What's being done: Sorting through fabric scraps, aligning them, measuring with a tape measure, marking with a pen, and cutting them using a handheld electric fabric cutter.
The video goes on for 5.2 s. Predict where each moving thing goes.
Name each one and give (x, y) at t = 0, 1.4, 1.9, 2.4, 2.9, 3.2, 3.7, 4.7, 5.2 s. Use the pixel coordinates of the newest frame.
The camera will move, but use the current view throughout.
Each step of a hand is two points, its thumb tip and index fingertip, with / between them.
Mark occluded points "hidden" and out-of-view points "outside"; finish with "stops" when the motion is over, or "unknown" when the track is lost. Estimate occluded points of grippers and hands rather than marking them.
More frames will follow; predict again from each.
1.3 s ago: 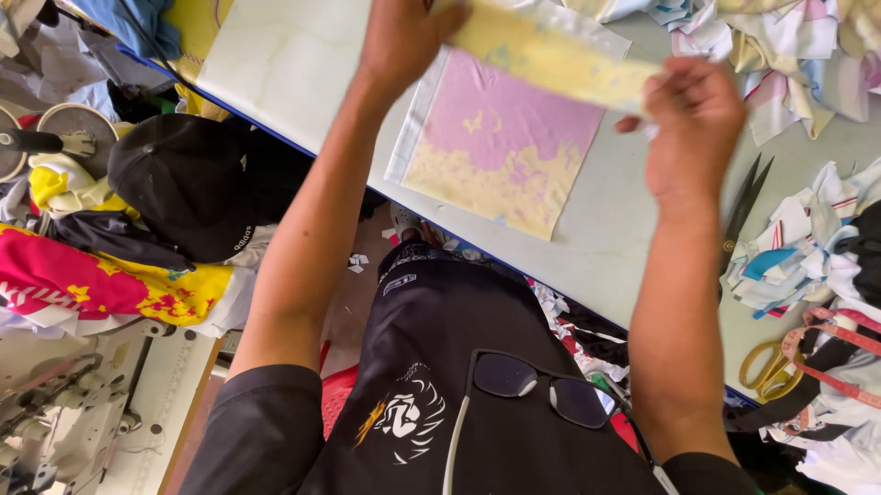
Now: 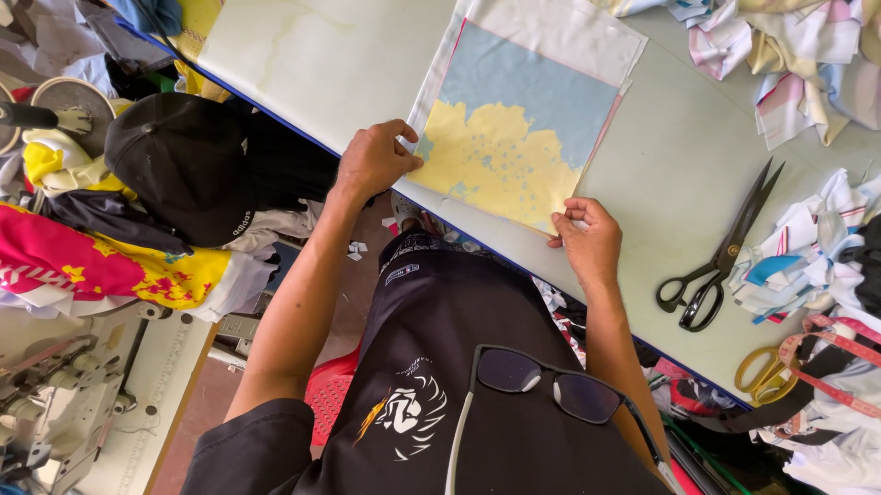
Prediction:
blue and yellow printed fabric: (515, 121) (518, 122) (519, 117) (524, 110) (520, 115) (522, 116) (520, 115) (520, 101) (520, 101)
pink tape measure: (815, 366) (815, 366) (815, 366) (815, 366) (815, 366) (815, 366) (815, 366) outside (862, 361)
left hand: (416, 165)/(413, 143) (421, 160)/(416, 143) (417, 164)/(417, 141) (530, 131)/(533, 69) outside (466, 13)/outside (469, 7)/outside (589, 154)/(594, 101) (591, 177)/(595, 147)
right hand: (559, 215)/(569, 204) (559, 217)/(567, 205) (557, 219)/(566, 206) (572, 157)/(589, 123) (632, 51)/(635, 49) (625, 55)/(627, 58) (628, 56)/(636, 45) (808, 329)/(815, 326) outside

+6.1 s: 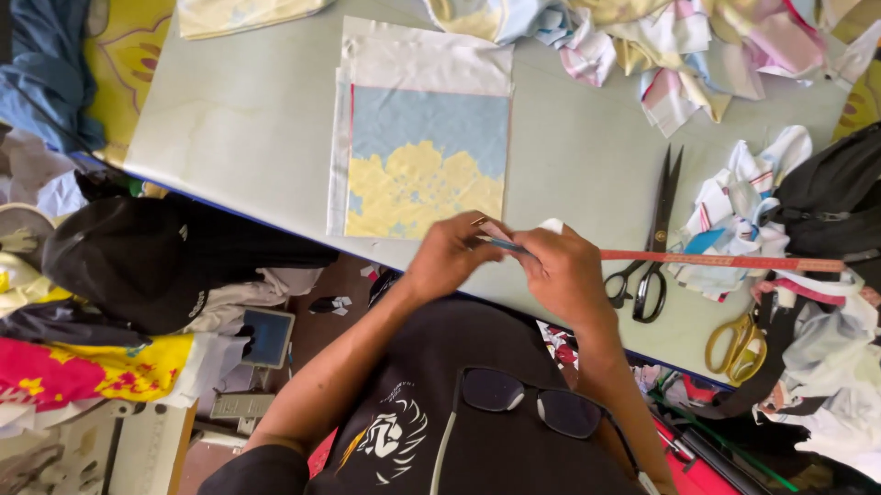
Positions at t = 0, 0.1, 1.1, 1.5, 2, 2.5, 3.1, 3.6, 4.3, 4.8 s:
pink tape measure: (661, 257) (650, 259) (598, 260) (603, 263) (605, 255) (602, 243) (599, 241) (599, 241) (599, 241) (611, 245)
blue pen: (507, 245) (499, 243) (508, 223) (506, 216) (515, 213) (522, 268) (526, 283) (520, 279) (503, 275) (559, 239)
left hand: (503, 248)/(507, 226) (475, 234)/(480, 224) (457, 256)/(435, 227) (461, 260)/(442, 228) (464, 257)/(448, 226) (470, 265)/(466, 228) (475, 276)/(477, 236) (474, 277)/(477, 236) (468, 276)/(476, 238) (462, 268)/(475, 232)
right hand: (519, 247)/(515, 244) (507, 246)/(507, 239) (511, 232)/(508, 226) (509, 228)/(510, 223) (515, 222)/(518, 211) (512, 264)/(515, 246) (505, 257)/(504, 249) (498, 254)/(498, 247) (487, 253)/(484, 250) (565, 237)/(558, 224)

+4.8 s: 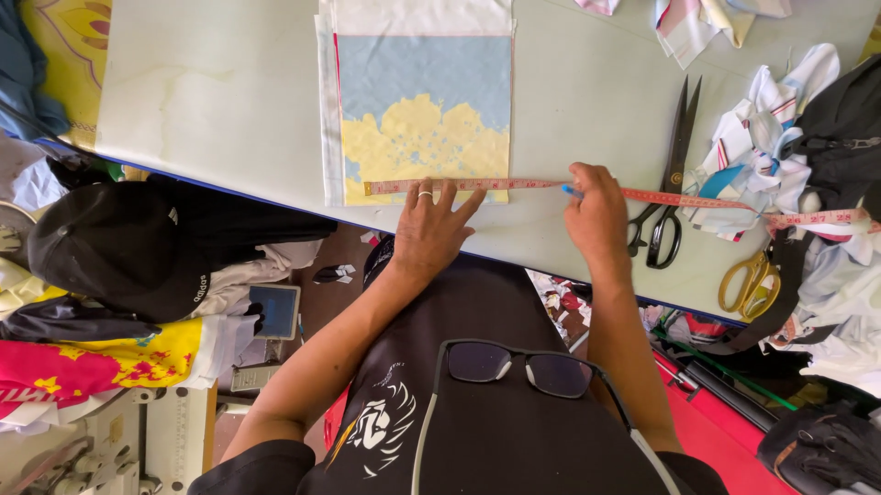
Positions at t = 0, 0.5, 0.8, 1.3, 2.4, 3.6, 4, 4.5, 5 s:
pink tape measure: (628, 194) (609, 187) (577, 200) (587, 198) (508, 197) (490, 219) stops
blue pen: (570, 191) (596, 175) (602, 203) (606, 199) (538, 214) (509, 223) stops
left hand: (469, 230)/(481, 191) (460, 219)/(456, 195) (471, 203)/(447, 184) (451, 193)/(449, 197) (445, 91)/(449, 102) (475, 146)/(452, 109) (473, 145)/(450, 108) stops
right hand: (576, 189)/(569, 176) (601, 187)/(605, 182) (595, 209)/(586, 199) (596, 206)/(594, 201) (516, 216)/(517, 211) (494, 231)/(499, 238) stops

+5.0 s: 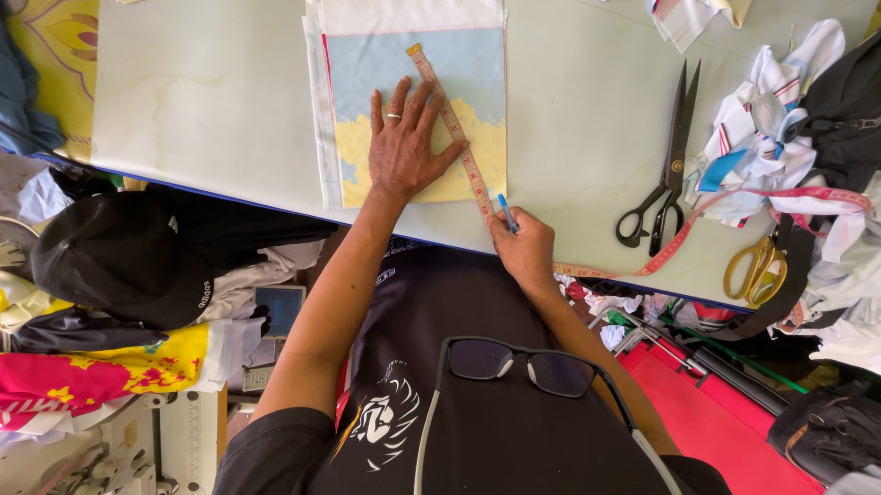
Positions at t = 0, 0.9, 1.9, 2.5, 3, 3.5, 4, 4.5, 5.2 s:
pink tape measure: (487, 212) (494, 216) (495, 216) (497, 216) (495, 213) (456, 207) (373, 236) (377, 240) (408, 257)
blue pen: (507, 212) (498, 120) (458, 33) (451, 27) (482, 44) (478, 254) (390, 276) (387, 278) (387, 126)
left hand: (468, 140)/(439, 98) (463, 139)/(432, 95) (459, 143)/(420, 80) (461, 145)/(416, 71) (458, 146)/(419, 81) (405, 126)/(398, 106) (342, 168)/(342, 144) (338, 163)/(338, 141) (337, 165)/(335, 138)
right hand: (492, 220)/(496, 230) (466, 116)/(458, 115) (425, 43)/(420, 49) (412, 31)/(409, 33) (448, 38)/(440, 34) (452, 230)/(440, 225) (359, 268)/(341, 264) (357, 266)/(340, 260) (348, 118)/(347, 113)

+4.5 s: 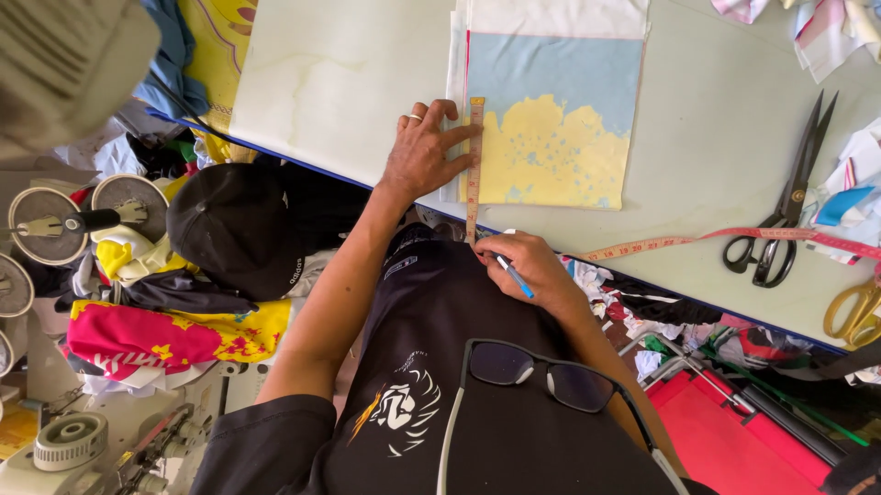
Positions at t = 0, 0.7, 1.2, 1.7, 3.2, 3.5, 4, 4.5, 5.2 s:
pink tape measure: (472, 237) (501, 256) (507, 254) (507, 251) (761, 226) stops
blue pen: (512, 274) (545, 124) (521, 113) (518, 112) (871, 137) stops
handheld electric fabric cutter: (62, 69) (71, 84) (87, 142) (74, 183) (275, 6) (621, 161) (696, 295) (660, 285) (654, 257)
left hand: (474, 156)/(477, 134) (474, 158)/(476, 132) (474, 157)/(477, 131) (474, 158)/(476, 130) (244, 3)/(239, 1) (652, 205)/(652, 147) (587, 213)/(585, 211) (594, 210)/(589, 213) (587, 211)/(586, 213)
right hand: (486, 259)/(472, 251) (515, 112)/(512, 107) (496, 99)/(492, 93) (495, 96)/(491, 91) outside (577, 269)/(624, 204) (653, 330)/(650, 357) (625, 304)/(635, 325) (627, 286)/(618, 330)

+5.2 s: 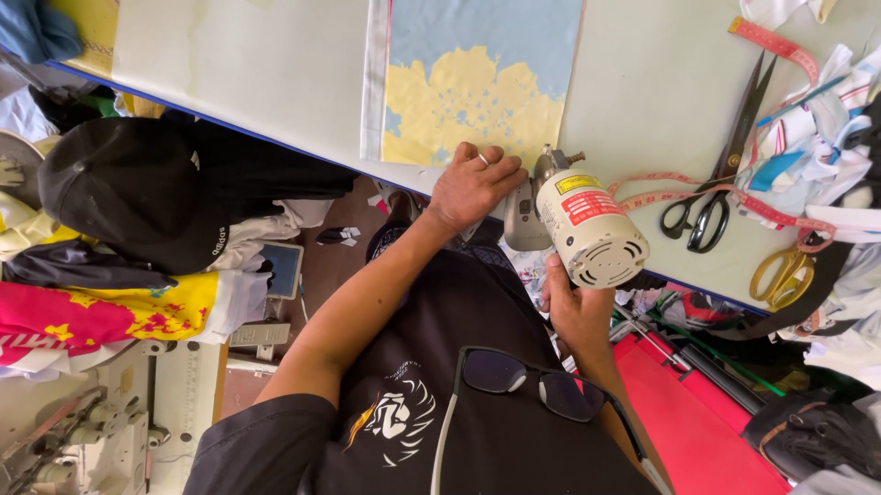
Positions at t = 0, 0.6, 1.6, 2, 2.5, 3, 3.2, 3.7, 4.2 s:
blue and yellow printed fabric: (476, 77) (476, 77) (476, 77) (476, 77) (430, 75) (409, 81) (401, 86) stops
handheld electric fabric cutter: (581, 223) (583, 166) (569, 9) outside outside (582, 17) (584, 8) outside outside
left hand: (520, 174)/(521, 176) (514, 174)/(516, 176) (512, 170)/(513, 175) (510, 158)/(512, 163) (452, 152)/(442, 109) (461, 114)/(431, 98) (461, 114)/(430, 98) (477, 119)/(450, 80) (477, 118)/(446, 79)
right hand: (553, 253)/(543, 299) (555, 201)/(550, 248) (555, 78)/(559, 97) (526, 46)/(534, 62) (558, 57)/(579, 94) (597, 73)/(577, 20) (601, 63)/(579, 16) (607, 50)/(574, 16) (575, 42)/outside

